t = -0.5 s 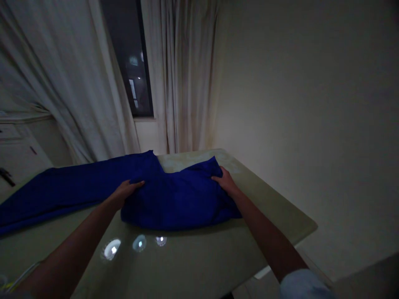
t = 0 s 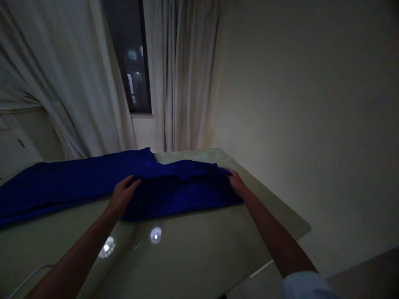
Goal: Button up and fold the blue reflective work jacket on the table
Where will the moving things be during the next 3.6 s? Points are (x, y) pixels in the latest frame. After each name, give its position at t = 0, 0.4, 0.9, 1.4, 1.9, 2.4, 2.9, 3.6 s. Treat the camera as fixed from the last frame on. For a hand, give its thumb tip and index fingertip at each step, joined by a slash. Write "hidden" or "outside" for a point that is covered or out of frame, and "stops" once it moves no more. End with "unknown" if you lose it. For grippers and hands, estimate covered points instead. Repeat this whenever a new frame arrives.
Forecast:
blue work jacket with reflective stripes: (182, 191) (190, 232) (188, 232) (189, 232) (180, 238) (177, 241) (192, 229) (188, 221)
right hand: (223, 175)/(220, 169) (270, 220)/(261, 207) (205, 188)/(207, 187) (204, 188)/(205, 189) (166, 194)/(168, 195) (179, 198)/(180, 189) unknown

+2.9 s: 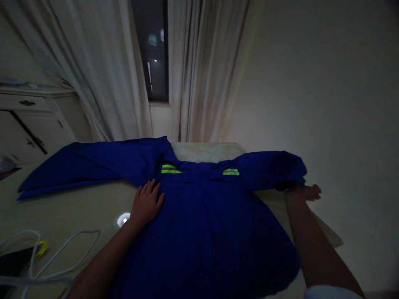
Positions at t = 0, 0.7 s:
blue work jacket with reflective stripes: (204, 220) (201, 212)
left hand: (162, 193)/(159, 183) (173, 191)/(175, 186)

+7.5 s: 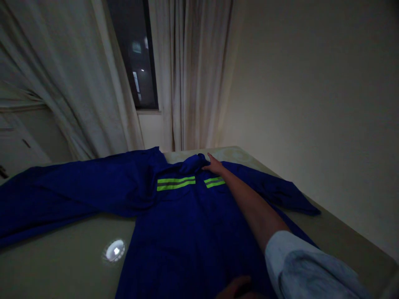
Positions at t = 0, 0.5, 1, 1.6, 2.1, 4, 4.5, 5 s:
blue work jacket with reflective stripes: (203, 224) (206, 228) (215, 232) (204, 225) (208, 231) (207, 231) stops
right hand: (201, 169)/(205, 154) (216, 186)/(216, 161) (214, 180)/(215, 181) (216, 170)/(215, 168) (221, 191)/(214, 178) (226, 200)/(228, 181) (228, 194)/(228, 184) (228, 193)/(229, 183)

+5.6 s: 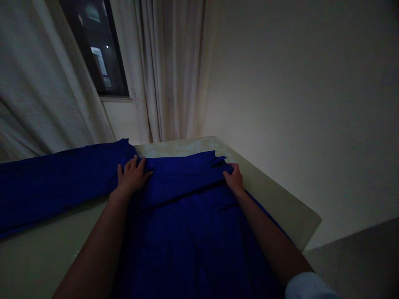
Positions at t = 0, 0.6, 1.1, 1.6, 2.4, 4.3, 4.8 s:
blue work jacket with reflective stripes: (190, 220) (189, 242) (192, 247) (175, 188) (224, 199) (233, 159) (233, 159)
blue work jacket with reflective stripes: (56, 183) (56, 183) (56, 183) (56, 183) (56, 183) (167, 225) (162, 188)
right hand: (224, 171)/(228, 164) (270, 193)/(269, 186) (299, 275)/(290, 269) (270, 138)/(248, 147) (228, 178)/(226, 171) (210, 177)/(212, 159) (219, 158)/(218, 152)

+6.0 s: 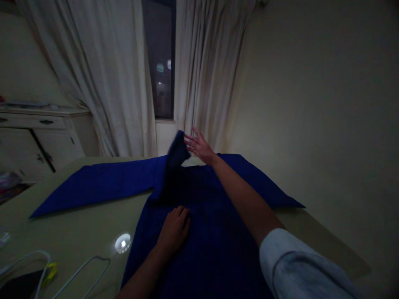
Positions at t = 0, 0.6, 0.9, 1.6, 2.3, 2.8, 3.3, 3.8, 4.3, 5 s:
blue work jacket with reflective stripes: (203, 228) (201, 227) (204, 225) (199, 218) (204, 223) (201, 218) (201, 215) (200, 215) (198, 211) (197, 207)
left hand: (189, 217)/(192, 213) (188, 220)/(192, 219) (188, 220)/(192, 219) (188, 220)/(192, 220) (188, 220)/(192, 215) (190, 197)/(192, 195) (191, 183)/(187, 176) stops
right hand: (188, 146)/(186, 140) (214, 158)/(215, 158) (265, 152)/(264, 148) unknown

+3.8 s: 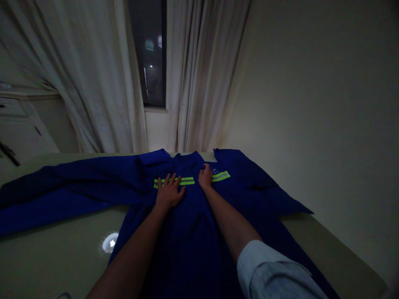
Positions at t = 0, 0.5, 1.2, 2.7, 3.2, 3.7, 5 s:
blue work jacket with reflective stripes: (196, 224) (194, 218) (192, 214) (196, 238) (203, 237) (215, 258) (205, 274)
left hand: (185, 187)/(181, 177) (185, 187)/(181, 177) (185, 187)/(182, 177) (191, 180)/(193, 174) (197, 181)/(193, 174) (208, 200)/(207, 189) outside
right hand: (202, 171)/(199, 167) (194, 172)/(194, 172) (193, 172)/(191, 173) (195, 174)/(195, 175) (213, 231)/(213, 232) outside outside

